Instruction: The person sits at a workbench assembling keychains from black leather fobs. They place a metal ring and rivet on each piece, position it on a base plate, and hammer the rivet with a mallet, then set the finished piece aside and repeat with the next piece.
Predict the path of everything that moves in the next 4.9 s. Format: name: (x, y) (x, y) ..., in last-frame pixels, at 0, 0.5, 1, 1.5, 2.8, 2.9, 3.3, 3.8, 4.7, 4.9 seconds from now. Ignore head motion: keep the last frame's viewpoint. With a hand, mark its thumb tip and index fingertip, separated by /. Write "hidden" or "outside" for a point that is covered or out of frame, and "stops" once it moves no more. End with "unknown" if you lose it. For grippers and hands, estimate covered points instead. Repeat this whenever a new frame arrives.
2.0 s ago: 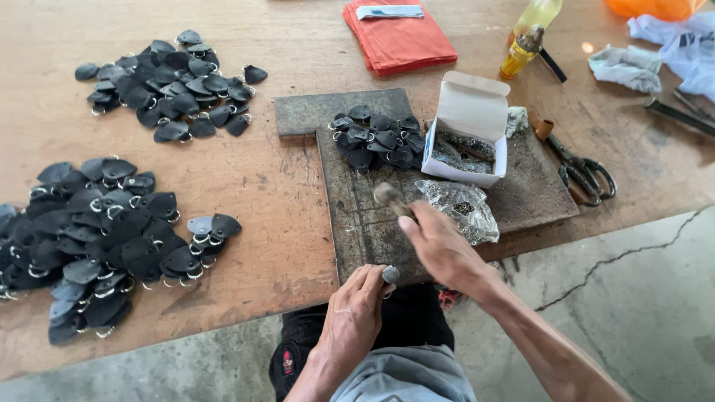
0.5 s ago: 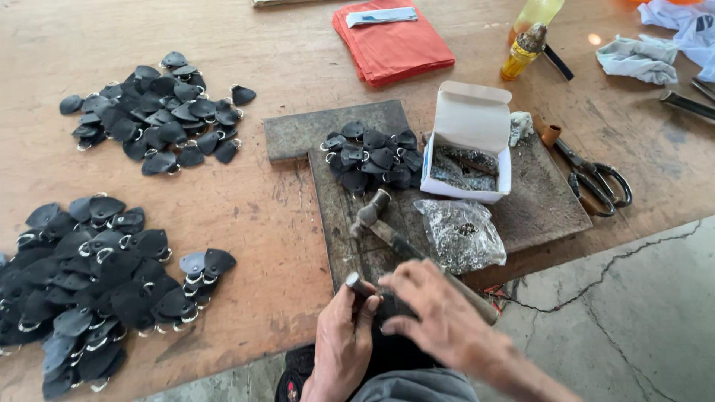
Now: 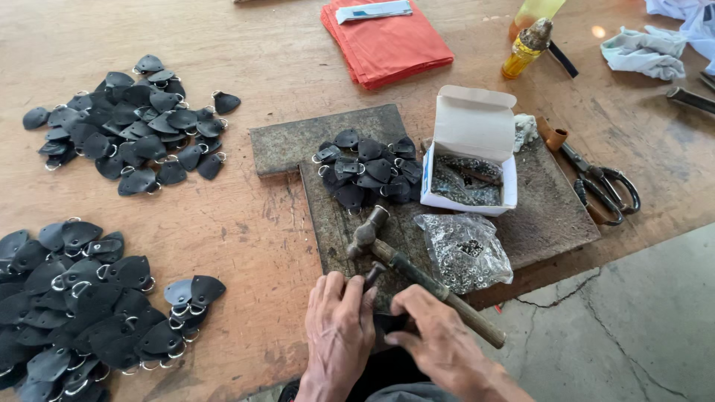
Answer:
black leather fob with ring: (392, 323) (402, 307) (334, 283) hidden (237, 276) stops
black leather fob with ring: hidden hidden hidden hidden (424, 263) (425, 261) (427, 262) (435, 270) (432, 275) (428, 270)
left hand: (371, 293)/(362, 288) (377, 301)/(364, 279) (327, 292)/(333, 268) (286, 251)/(277, 228) (425, 274)/(425, 256) (425, 270)/(425, 252) (425, 269)/(423, 253) (417, 275)/(422, 259) stops
right hand: (392, 336)/(400, 314) (411, 311)/(416, 306) (397, 308)/(397, 298) (383, 302)/(386, 296) (470, 240)/(470, 238) (471, 237)/(471, 235) (472, 238)/(474, 235) (482, 243)/(475, 232) (435, 274)/(431, 248) (439, 272)/(430, 244)

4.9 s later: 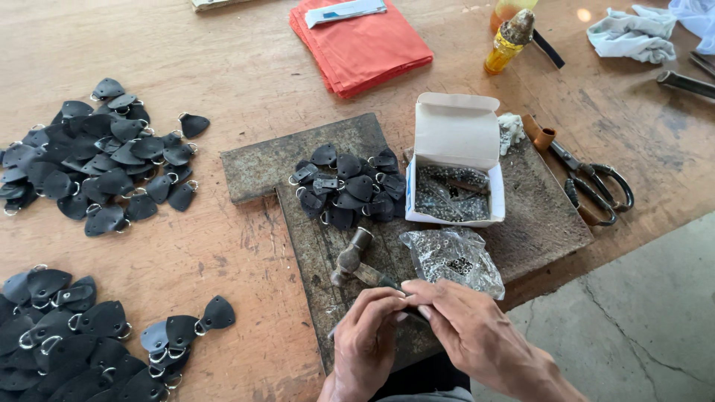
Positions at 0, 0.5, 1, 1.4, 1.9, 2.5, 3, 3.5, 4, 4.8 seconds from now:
metal rivet punch: (334, 331) (334, 331) (334, 331) (334, 331) (334, 331) (334, 331) (334, 331) (334, 331) (334, 331) (338, 306)
black leather fob with ring: (411, 309) (426, 311) (412, 276) (405, 273) (404, 270) (409, 295) (412, 308) (418, 319) (419, 348) (370, 345)
left hand: (397, 311)/(402, 300) (417, 316)/(412, 306) (402, 284)/(406, 279) (398, 280)/(401, 276) (398, 280)/(399, 272) (404, 321)/(408, 313) (409, 340)/(409, 331) (410, 349)/(413, 334) (414, 365)/(406, 349) (333, 325)/(324, 307)
right hand: (423, 312)/(410, 283) (451, 302)/(448, 279) (470, 203)/(469, 201) (461, 188)/(453, 188) (463, 179)/(463, 182) (419, 321)/(413, 309) (421, 335)/(422, 331) (416, 342)/(409, 312) (429, 359)/(422, 343) (378, 349)/(360, 328)

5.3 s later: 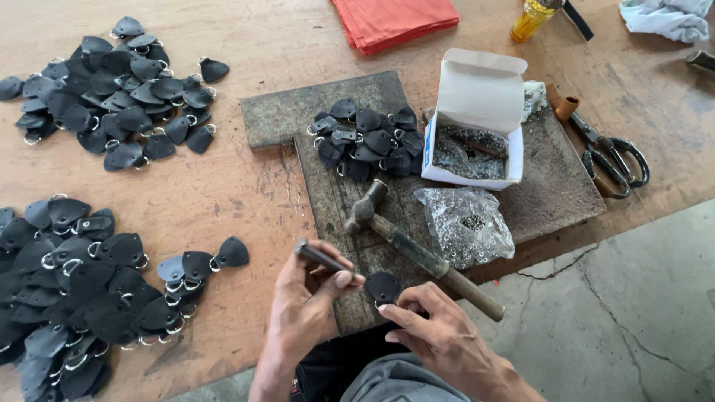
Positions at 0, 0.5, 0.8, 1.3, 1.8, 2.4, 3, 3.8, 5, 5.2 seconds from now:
ball-peen hammer: (416, 252) (416, 252) (416, 252) (416, 252) (416, 254) (471, 299) (604, 350) (423, 234) stops
metal rivet punch: (327, 261) (365, 283) (373, 296) (377, 308) (389, 316) (402, 328) (402, 329) (366, 290) (361, 265) (361, 265)
black leather fob with ring: (382, 287) (392, 304) (395, 310) (397, 320) (395, 330) (395, 330) (395, 322) (396, 311) (317, 243) (288, 250)
left hand: (344, 273)/(339, 255) (382, 297)/(376, 287) (390, 311)/(382, 307) (396, 326)/(388, 321) (399, 337)/(395, 324) (400, 354)/(394, 340) (397, 355)/(394, 339) (380, 310)/(371, 306) (299, 270)/(297, 243) (261, 235)/(261, 218)
right hand: (388, 338)/(383, 311) (396, 340)/(394, 324) (405, 342)/(401, 333) (410, 353)/(403, 347) (419, 286)/(426, 254) (484, 366)/(477, 352) outside/(525, 367) (395, 337)/(395, 294) (339, 241)/(340, 227) (337, 232)/(338, 223)

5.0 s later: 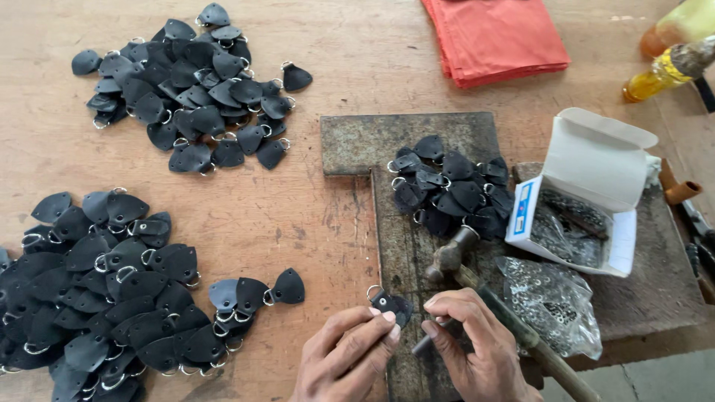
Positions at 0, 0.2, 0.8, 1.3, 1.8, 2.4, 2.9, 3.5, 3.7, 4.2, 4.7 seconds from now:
black leather fob with ring: (392, 308) (354, 304) (326, 294) (305, 286) stops
black leather fob with ring: hidden hidden (417, 189) (498, 299) (538, 337) (560, 364) (523, 348) (536, 373) (548, 377) (566, 324) (556, 280)
left hand: (386, 358)/(393, 331) (341, 297)/(346, 281) (413, 192)/(414, 162) (495, 308)/(505, 295) (526, 342)/(543, 328) (531, 350)/(558, 346) (496, 339)/(513, 334) (507, 360)/(527, 357) (517, 362)/(536, 358) (550, 324)/(558, 306) (555, 288)/(551, 282)
right hand: (427, 323)/(431, 307) (424, 308)/(427, 298) (461, 311)/(457, 305) (567, 313)/(568, 303) (580, 311)/(582, 302) (565, 351)/(566, 344) (553, 359)/(540, 347) (556, 367)/(552, 356) (553, 365)/(568, 337) (590, 323)/(592, 304) (596, 229)/(589, 225)

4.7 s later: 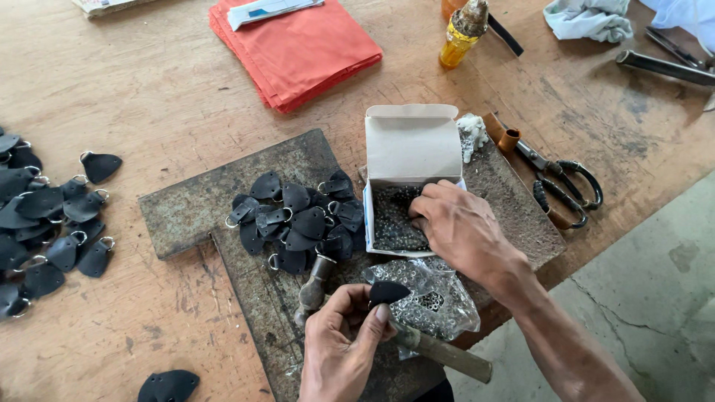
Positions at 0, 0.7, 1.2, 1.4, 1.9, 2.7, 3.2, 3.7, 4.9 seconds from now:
ball-peen hammer: (400, 334) (400, 334) (400, 334) (400, 334) (400, 334) (400, 334) (400, 334) (400, 334) (433, 392)
metal rivet punch: (328, 335) (328, 335) (328, 335) (328, 335) (328, 335) (308, 344) (329, 363) (328, 395) outside
black leather fob with ring: (388, 293) (380, 303) (382, 352) (378, 363) outside outside outside outside outside
left hand: (385, 304)/(386, 295) (377, 333)/(378, 323) (382, 399)/(381, 380) outside/(374, 396) outside outside outside outside outside
right hand: (423, 219)/(418, 216) (399, 331)/(385, 325) (392, 390)/(385, 382) outside/(382, 395) outside outside outside outside outside

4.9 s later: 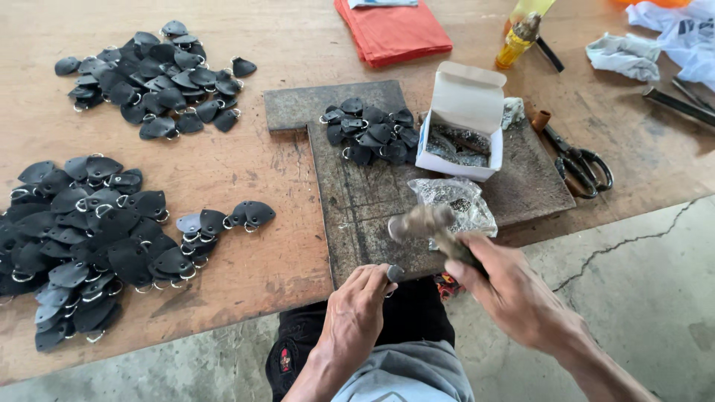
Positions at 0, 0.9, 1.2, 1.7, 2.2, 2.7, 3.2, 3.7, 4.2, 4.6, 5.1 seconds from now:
ball-peen hammer: (452, 246) (413, 212) (415, 218) stops
metal rivet punch: (393, 275) (361, 256) (358, 253) (376, 223) (366, 232) (366, 232) (366, 232) (366, 232) (366, 232) hidden hidden
black leather fob with ring: (390, 288) (390, 288) (390, 288) (405, 256) (370, 233) (289, 217) (222, 204) stops
black leather fob with ring: hidden hidden hidden hidden hidden hidden hidden (377, 116) (379, 150) (418, 184) (433, 192)
left hand: (392, 287)/(390, 272) (374, 267)/(372, 261) (375, 259)/(369, 253) (370, 224)/(365, 211) (354, 229)/(355, 195) (247, 197)/(251, 166) (347, 138)/(344, 116) (375, 118)/(380, 103) (374, 155)/(375, 148) (406, 193)/(411, 180) (411, 202)/(422, 187)
right hand: (457, 272)/(463, 268) (416, 228)/(420, 202) (392, 264)/(392, 226) (415, 251)/(418, 245) (374, 217)/(373, 206) (347, 206)/(346, 196) (443, 148)/(441, 137) (464, 135)/(459, 135) (465, 182)/(464, 181) stops

